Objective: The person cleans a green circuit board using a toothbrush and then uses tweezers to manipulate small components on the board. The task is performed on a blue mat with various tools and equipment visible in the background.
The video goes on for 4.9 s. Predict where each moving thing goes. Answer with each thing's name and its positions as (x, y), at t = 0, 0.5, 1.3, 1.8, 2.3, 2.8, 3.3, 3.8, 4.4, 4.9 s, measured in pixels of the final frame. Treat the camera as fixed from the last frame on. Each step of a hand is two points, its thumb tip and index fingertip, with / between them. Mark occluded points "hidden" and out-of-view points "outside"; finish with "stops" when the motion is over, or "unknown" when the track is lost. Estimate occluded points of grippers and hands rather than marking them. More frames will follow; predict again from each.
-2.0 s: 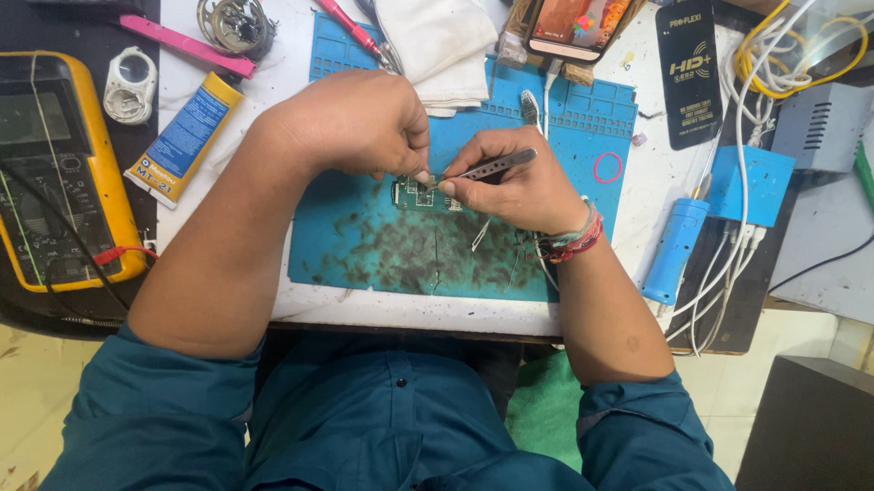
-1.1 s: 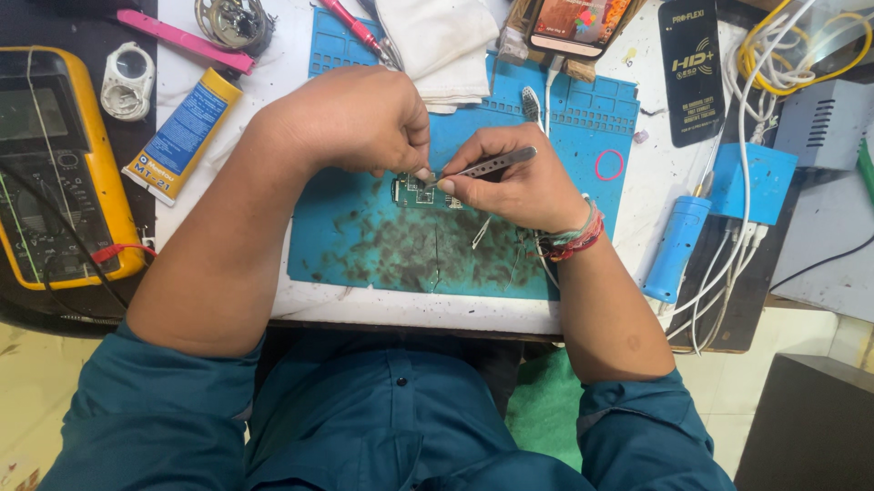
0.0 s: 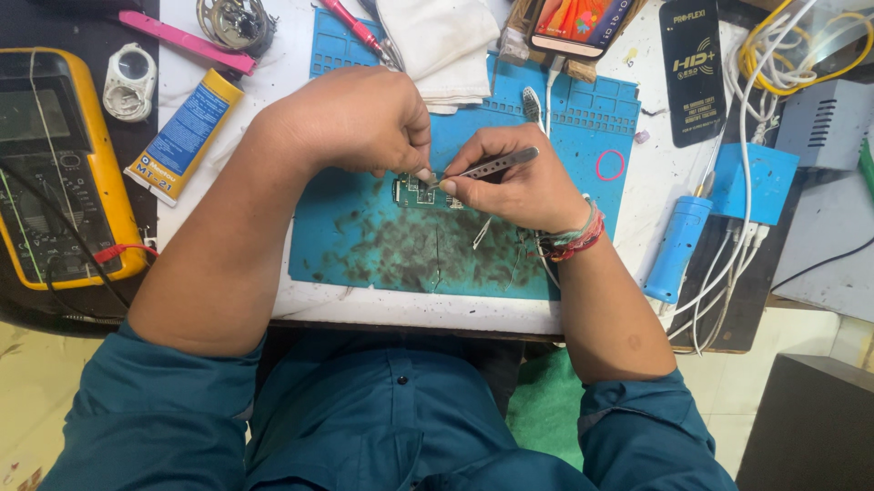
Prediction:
green circuit board: (437, 191) (438, 191) (438, 191) (441, 190) (437, 212) (445, 197) (437, 198) stops
curved metal tweezers: (489, 166) (488, 167) (488, 170) (529, 133) (546, 118) (550, 116) (547, 122) (495, 147) (491, 151) (491, 154)
left hand: (418, 168)/(410, 160) (417, 173)/(409, 163) (419, 175)/(409, 162) (430, 198)/(436, 161) (410, 211)/(452, 216) (454, 249)/(420, 149) (402, 235)/(431, 148) (416, 155)/(419, 141) stops
right hand: (450, 189)/(455, 181) (449, 189)/(454, 181) (450, 192)/(453, 182) (502, 134)/(509, 126) (531, 110)/(531, 105) (536, 110)/(536, 105) (527, 118)/(527, 113) (459, 164)/(461, 156) (454, 167)/(456, 159) (456, 170)/(456, 162)

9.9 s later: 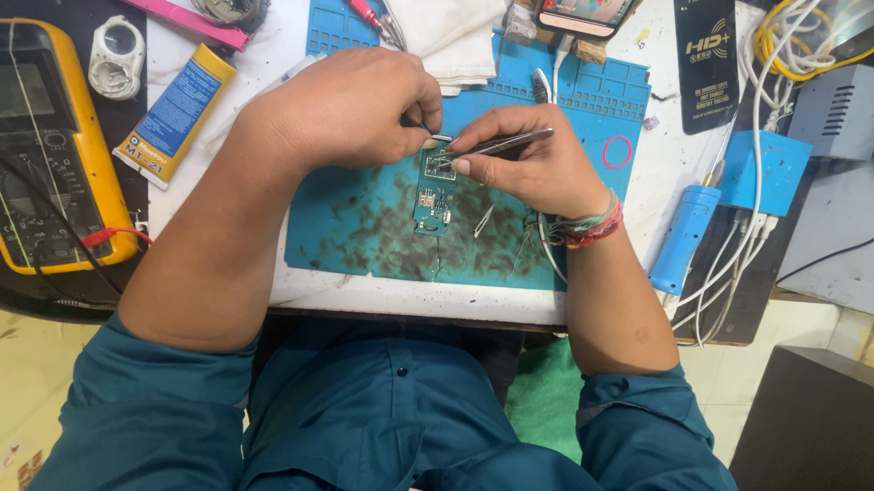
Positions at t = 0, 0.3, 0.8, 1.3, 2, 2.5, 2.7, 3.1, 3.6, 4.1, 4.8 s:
green circuit board: (436, 184) (436, 185) (434, 188) (436, 186) (414, 171) stops
curved metal tweezers: (497, 146) (497, 146) (531, 127) (541, 115) (504, 137) (497, 135) (496, 134) (498, 137) (497, 139) (497, 132) (498, 131)
left hand: (419, 141)/(425, 127) (417, 143)/(423, 128) (434, 148)/(424, 116) (447, 216)/(405, 157) (406, 147)/(415, 128) (401, 155)/(420, 135) (399, 153)/(418, 136) (402, 157)/(414, 141) (401, 157)/(416, 139) stops
right hand: (463, 166)/(458, 151) (464, 166)/(458, 154) (503, 128)/(501, 122) (511, 102)/(509, 101) (474, 159)/(469, 140) (470, 153)/(463, 135) (469, 154)/(464, 138) (469, 157)/(463, 139) (469, 158)/(463, 142) (467, 150)/(462, 137) (466, 148)/(464, 135)

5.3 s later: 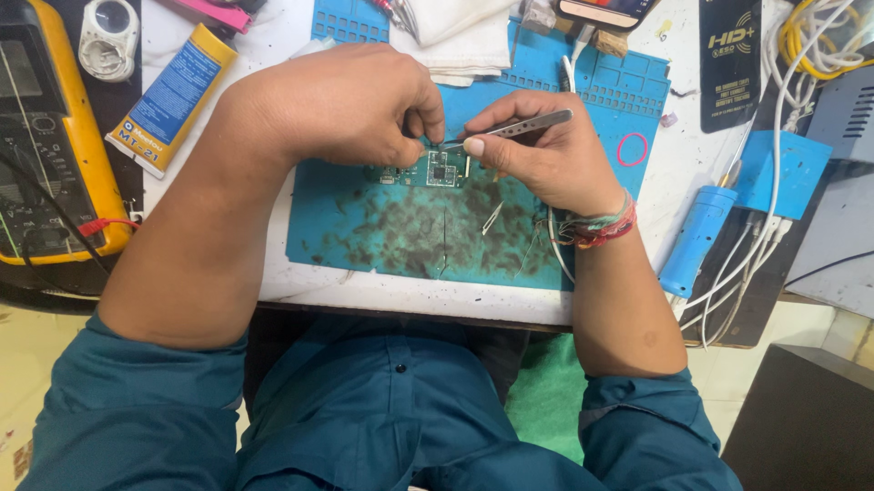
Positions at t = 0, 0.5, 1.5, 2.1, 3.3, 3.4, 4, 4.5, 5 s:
curved metal tweezers: (508, 131) (505, 131) (539, 110) (535, 123) (510, 145) (510, 145) stops
left hand: (400, 154)/(427, 133) (400, 154)/(425, 136) (385, 193)/(409, 131) (406, 130)/(439, 118) (410, 145)/(427, 98) (409, 146)/(430, 98) (411, 149)/(428, 95) stops
right hand: (473, 147)/(471, 133) (472, 148)/(471, 134) (501, 114)/(499, 111) (498, 132)/(498, 123) (480, 166)/(474, 149) (480, 166)/(474, 149) (475, 170)/(470, 149) stops

